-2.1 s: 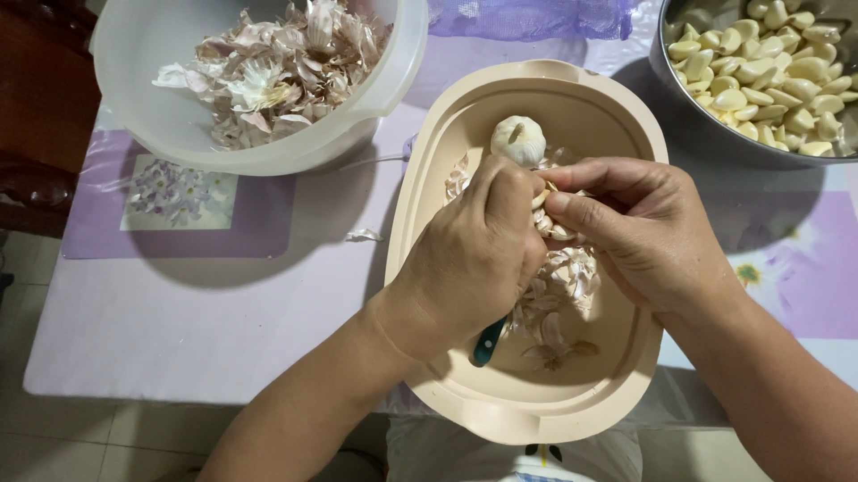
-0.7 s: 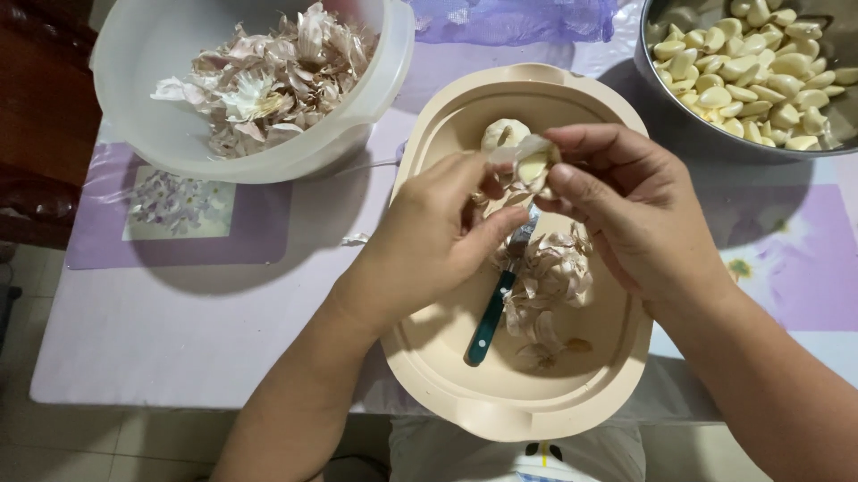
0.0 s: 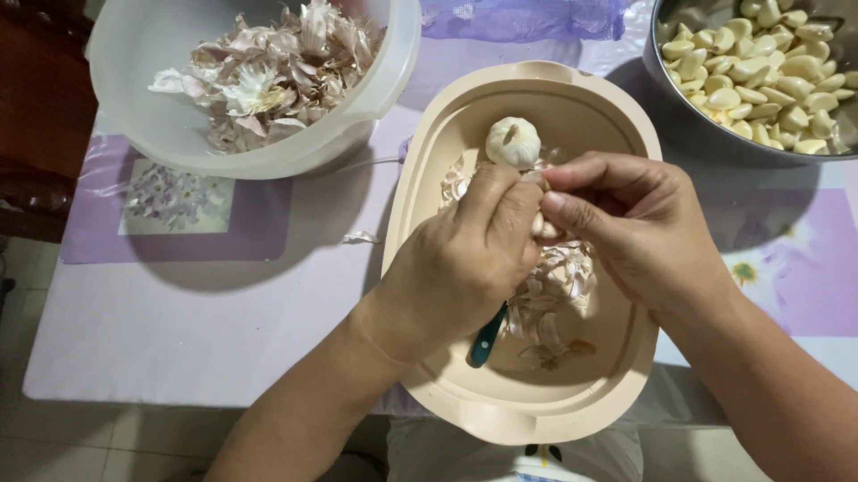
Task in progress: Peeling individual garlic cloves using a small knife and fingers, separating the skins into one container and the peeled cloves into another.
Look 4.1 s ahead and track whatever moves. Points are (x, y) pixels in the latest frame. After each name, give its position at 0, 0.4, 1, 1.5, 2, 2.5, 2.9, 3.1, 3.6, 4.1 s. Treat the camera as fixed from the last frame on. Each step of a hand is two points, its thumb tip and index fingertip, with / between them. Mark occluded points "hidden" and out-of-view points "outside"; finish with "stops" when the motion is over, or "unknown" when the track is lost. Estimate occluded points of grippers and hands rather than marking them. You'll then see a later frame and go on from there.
garlic piece with loose papery skin: (539, 187) (541, 180) (546, 158) (541, 175) (540, 174) (536, 179) (565, 157) (564, 162) (559, 190) (560, 205)
yellowish garlic clove: hidden hidden hidden hidden hidden (520, 197) hidden hidden hidden (486, 261)
left hand: (513, 203)/(531, 179) (487, 211)/(515, 220) (550, 221)/(553, 175) (516, 223)/(546, 193) (514, 212)/(535, 196) (509, 189)/(531, 195) (511, 217)/(512, 224) (493, 233)/(521, 200) (537, 206)/(537, 179) (531, 230)/(545, 187)
right hand: (548, 212)/(542, 185) (558, 191)/(552, 171) (560, 180)/(550, 152) (548, 203)/(537, 172) (546, 204)/(538, 175) (553, 202)/(544, 179) (582, 157)/(580, 144) (573, 167)/(571, 144) (551, 200)/(552, 169) (555, 210)/(549, 198)

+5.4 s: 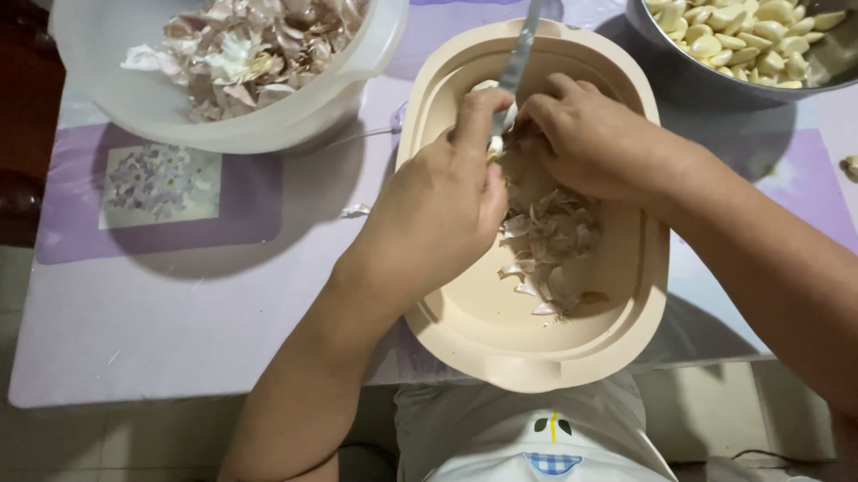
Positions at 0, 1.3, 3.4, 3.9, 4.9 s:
small knife with green handle: (504, 104) (476, 118) (543, 180) (525, 246) (525, 246)
bunch of garlic skins: (552, 241) (565, 278) (227, 5) (286, 7) (286, 7)
partial garlic bulb: hidden (487, 222) (487, 222) (481, 141) (537, 120)
left hand: (494, 175)/(507, 105) (477, 158)/(491, 65) (485, 230)/(510, 220) (482, 218)/(503, 236) (506, 171)/(504, 141)
right hand: (533, 140)/(526, 130) (557, 297)/(562, 286) (223, 2)/outside (494, 161)/(463, 146) (533, 160)/(496, 120)

